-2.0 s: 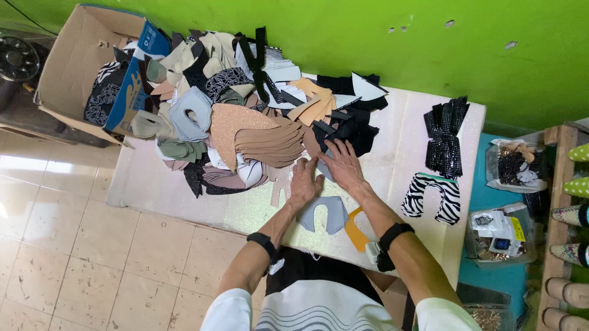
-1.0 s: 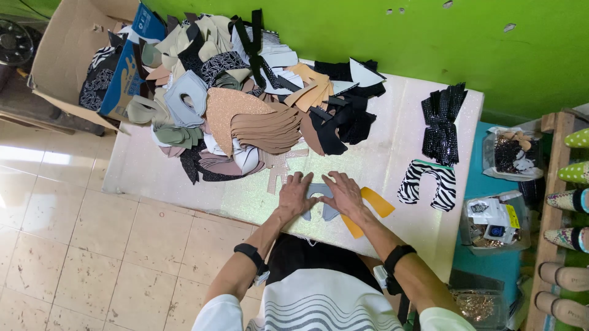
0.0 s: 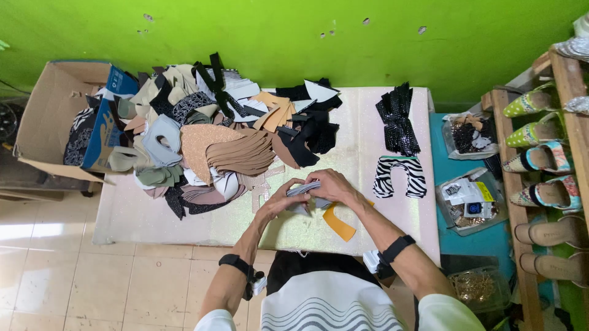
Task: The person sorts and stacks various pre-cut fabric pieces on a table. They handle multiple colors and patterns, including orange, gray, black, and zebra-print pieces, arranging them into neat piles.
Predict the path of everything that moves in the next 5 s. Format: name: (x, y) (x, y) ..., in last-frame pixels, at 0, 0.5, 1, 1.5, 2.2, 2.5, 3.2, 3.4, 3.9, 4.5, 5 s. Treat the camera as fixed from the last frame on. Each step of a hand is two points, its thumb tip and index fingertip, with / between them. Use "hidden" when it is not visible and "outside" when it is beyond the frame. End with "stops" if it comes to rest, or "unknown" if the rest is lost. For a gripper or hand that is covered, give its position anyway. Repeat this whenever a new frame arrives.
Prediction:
gray U-shaped fabric stack: (304, 193) (324, 189) (329, 185) (331, 189) (341, 183) (374, 196) (421, 225) (413, 224) (419, 222) stops
single orange U-shaped piece: (339, 222) (339, 222) (339, 222) (339, 222) (339, 222) (339, 222) (339, 222) (339, 222) (343, 216) (335, 162) (335, 162)
left hand: (309, 200)/(307, 186) (328, 186)/(343, 171) (322, 174)/(341, 161) (332, 183)/(329, 175) (335, 176)/(338, 170) (365, 185)/(367, 182) (411, 222)/(401, 212) (392, 213)/(391, 208) (330, 217)/(332, 214) (280, 160)/(280, 149) (264, 127)/(261, 118)
right hand: (310, 193)/(308, 185) (330, 183)/(327, 165) (340, 177)/(337, 164) (343, 177)/(336, 164) (347, 184)/(348, 166) (382, 197)/(386, 179) (451, 225)/(460, 216) (437, 211)/(441, 204) (353, 206)/(350, 189) (324, 135)/(328, 128) (270, 114)/(299, 97)

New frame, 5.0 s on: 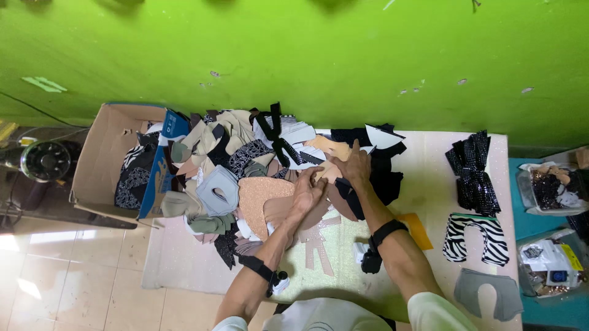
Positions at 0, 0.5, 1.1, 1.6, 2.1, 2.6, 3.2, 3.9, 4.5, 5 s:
orange U-shaped fabric stack: (329, 152) (321, 141) (320, 159) (336, 201) (353, 227) (356, 231) (379, 231) (385, 229) (381, 237) (385, 234)
left hand: (325, 180)/(321, 169) (303, 147)/(312, 155) (321, 191)/(322, 182) (346, 236)/(339, 221) (368, 237)/(368, 238) (396, 229)/(394, 252) (400, 248)/(395, 238) (412, 248)/(401, 212) (401, 233)/(397, 225) (411, 238)/(402, 222)
right hand: (327, 159)/(358, 140) (319, 150)/(324, 139) (326, 191)/(337, 158) (355, 221)/(336, 204) (382, 234)/(378, 219) (393, 251)/(396, 217) (409, 251)/(402, 233) (414, 241)/(418, 210) (415, 234)/(406, 218) (415, 234)/(413, 224)

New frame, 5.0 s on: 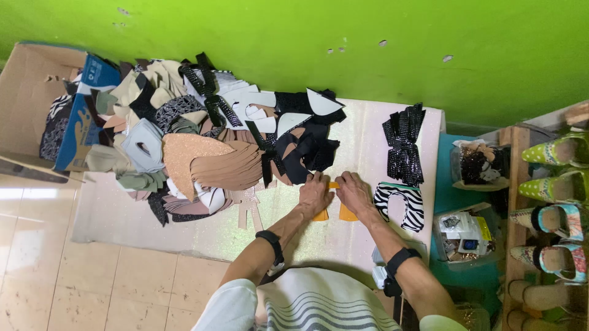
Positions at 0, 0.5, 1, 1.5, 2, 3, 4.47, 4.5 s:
orange U-shaped fabric stack: (333, 198) (338, 186) stops
black sequined strap piece: (265, 150) (258, 146) (271, 140) (306, 174) (363, 154) (408, 117) hidden hidden
black sequined X-shaped straps: (209, 91) (209, 91) (209, 91) (209, 91) (209, 91) (209, 91) (324, 126) (329, 131)
left hand: (332, 195)/(327, 179) (266, 148)/(259, 142) (266, 145)/(262, 138) (302, 171)/(304, 162) (365, 133)/(380, 112) (356, 144)/(359, 121) (314, 122)/(315, 108) (324, 128)/(327, 115)
right hand: (338, 191)/(338, 182) (317, 185)/(329, 163) (297, 167)/(297, 145) (315, 176)/(314, 162) (364, 149)/(361, 151) (407, 125)/(414, 122) (357, 114)/(349, 118) (356, 113)/(345, 119)

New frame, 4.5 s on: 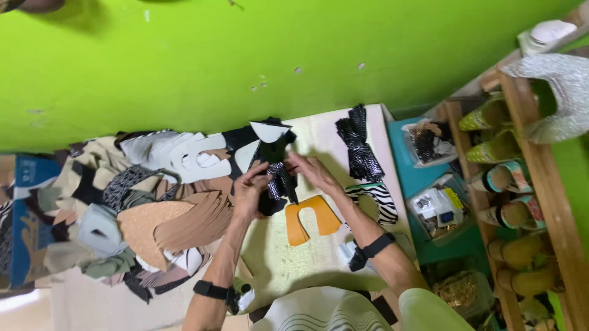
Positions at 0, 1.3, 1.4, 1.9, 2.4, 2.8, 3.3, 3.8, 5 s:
black sequined X-shaped straps: (277, 173) (351, 153) stops
black and white triangular piece: (270, 131) (267, 145) (260, 145) (230, 186) (171, 218) (59, 234) hidden hidden hidden
black and white triangular piece: (246, 156) (249, 161) (239, 155) (233, 186) (179, 214) (68, 230) hidden hidden hidden
light blue-gray U-shaped fabric stack: (99, 231) (99, 231) (99, 231) (99, 231) (99, 231) (99, 231) (118, 224) (113, 219) (260, 294)
left hand: (269, 179)/(267, 165) (236, 173)/(230, 170) (223, 170)/(226, 169) (208, 212)/(207, 213) (129, 272)/(121, 266) (4, 282)/outside (109, 240)/(85, 222) (99, 233)/(84, 224) (256, 300)/(260, 282)
right hand: (293, 155)/(287, 162) (271, 155)/(272, 140) (265, 154)/(265, 146) (216, 240)/(205, 227) (152, 293)/(147, 275) (126, 277)/(127, 261) (152, 255)/(155, 240) (180, 246)/(186, 230) (263, 298)/(264, 263)

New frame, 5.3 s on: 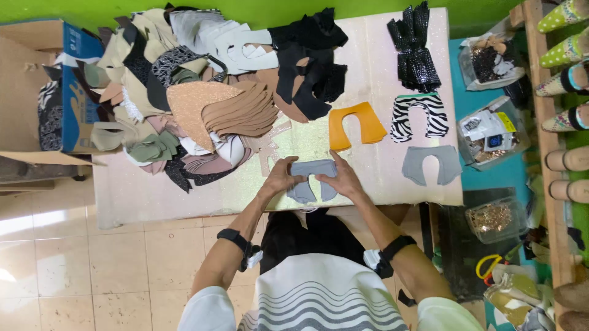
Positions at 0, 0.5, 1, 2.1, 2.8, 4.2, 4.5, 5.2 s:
light blue-gray U-shaped fabric stack: (312, 177) (314, 183) (311, 182) (321, 183) (321, 172) (351, 171) (382, 178) (439, 166)
left hand: (306, 182)/(296, 158) (311, 188)/(306, 162) (305, 186)/(305, 169) (317, 191)/(318, 183) (322, 177)/(326, 158) (346, 170)/(358, 159) (377, 171)/(389, 166) (425, 169)/(410, 155)
right hand: (316, 179)/(331, 151) (315, 186)/(318, 162) (315, 184)/(318, 168) (328, 181)/(318, 163) (324, 175)/(322, 144) (357, 173)/(360, 155) (405, 170)/(392, 168) (459, 162)/(461, 157)

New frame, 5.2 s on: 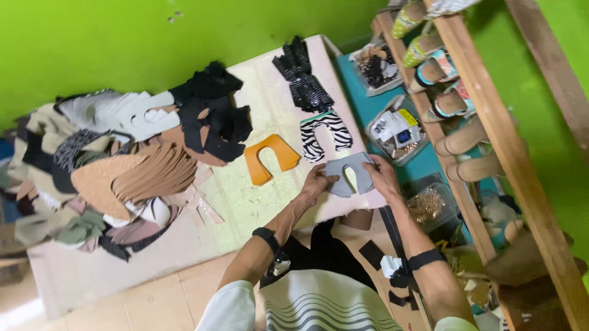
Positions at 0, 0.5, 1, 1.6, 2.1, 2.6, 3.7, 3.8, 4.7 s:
light blue-gray U-shaped fabric stack: (350, 172) (336, 171) stops
tan glitter pointed fabric stack: (193, 147) (193, 147) (193, 147) (193, 147) (173, 156) (145, 108) (48, 181) (54, 181) (35, 183)
black fabric cutout bunch: (206, 127) (206, 127) (206, 127) (201, 134) (189, 124) (178, 145) (92, 159) (86, 160) (137, 149)
left hand: (338, 178)/(326, 166) (291, 181)/(287, 171) (220, 185)/(218, 176) (191, 168)/(179, 161) (169, 182)/(172, 173) (109, 152)/(125, 147) (41, 189)/(41, 176) (33, 188)/(41, 176) outside
right hand: (363, 165)/(368, 158) (334, 155)/(339, 141) (251, 168)/(255, 158) (198, 167)/(203, 156) (182, 171)/(154, 147) (127, 126)/(125, 97) (57, 204)/(38, 184) (62, 205)/(46, 185) (90, 152)/(95, 146)

